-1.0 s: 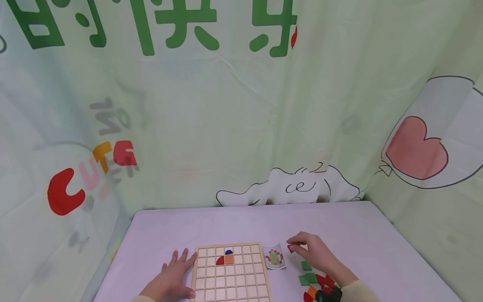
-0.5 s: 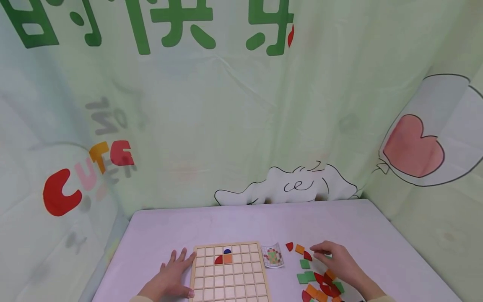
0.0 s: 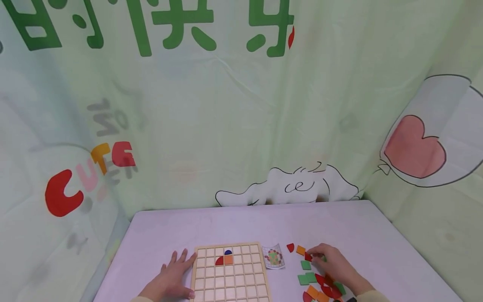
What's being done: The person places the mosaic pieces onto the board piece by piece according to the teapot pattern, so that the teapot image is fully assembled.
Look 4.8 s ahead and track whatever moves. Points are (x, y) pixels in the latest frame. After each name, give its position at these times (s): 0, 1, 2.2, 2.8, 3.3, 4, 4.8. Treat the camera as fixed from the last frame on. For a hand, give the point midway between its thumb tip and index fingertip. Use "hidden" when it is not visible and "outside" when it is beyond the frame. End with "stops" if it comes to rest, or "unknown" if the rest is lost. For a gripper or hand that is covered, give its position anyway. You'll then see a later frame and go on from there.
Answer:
red quarter-circle mosaic piece: (308, 257) (308, 254) (293, 242) (268, 243) (251, 249) (241, 255) (239, 258)
right hand: (318, 256) (316, 256) (302, 243) (278, 245) (261, 251) (251, 257) (249, 259)

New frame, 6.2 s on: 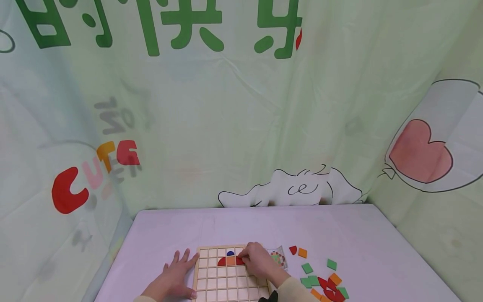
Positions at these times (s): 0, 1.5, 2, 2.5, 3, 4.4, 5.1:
right hand: (251, 258) (246, 252) (246, 252) (259, 248) (293, 248) (318, 268) (318, 267)

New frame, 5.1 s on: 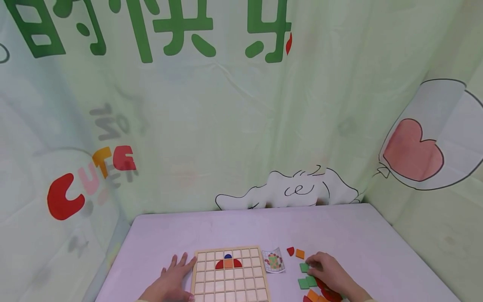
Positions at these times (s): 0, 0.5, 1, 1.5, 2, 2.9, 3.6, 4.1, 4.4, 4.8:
green square mosaic piece: (304, 268) (300, 263) (287, 258) (272, 257) (255, 261) (232, 269) (224, 271) (221, 274) stops
right hand: (315, 268) (311, 263) (299, 259) (283, 258) (267, 261) (243, 269) (236, 273) (234, 275) stops

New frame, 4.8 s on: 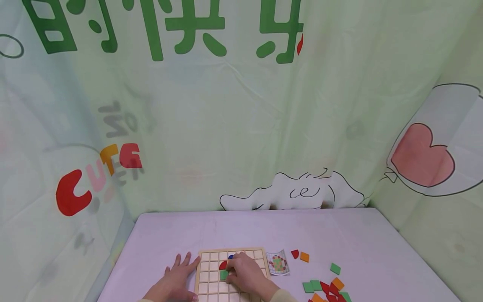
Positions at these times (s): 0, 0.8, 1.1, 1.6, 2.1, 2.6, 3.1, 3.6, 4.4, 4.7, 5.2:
right hand: (237, 277) (236, 276) (236, 277) (236, 277) (252, 268) (284, 260) (323, 258) (344, 262) (346, 266) stops

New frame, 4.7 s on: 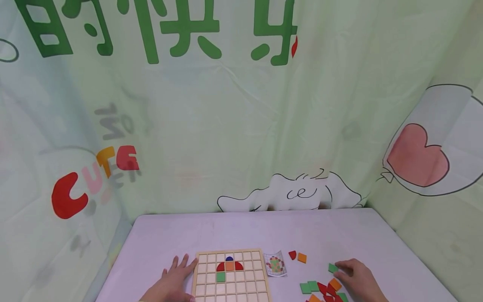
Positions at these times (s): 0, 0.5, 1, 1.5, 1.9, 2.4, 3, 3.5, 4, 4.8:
green square mosaic piece: (333, 268) (334, 268) (334, 268) (330, 265) (319, 261) (297, 259) (270, 259) (251, 264) (239, 271) (233, 275)
right hand: (344, 269) (345, 270) (346, 270) (342, 267) (331, 261) (310, 259) (283, 259) (264, 263) (251, 270) (245, 274)

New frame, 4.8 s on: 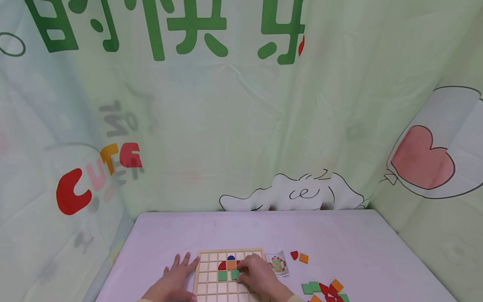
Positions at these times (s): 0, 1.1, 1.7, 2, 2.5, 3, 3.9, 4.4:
right hand: (247, 274) (244, 274) (244, 275) (245, 274) (245, 274) (257, 270) (307, 267) (323, 279)

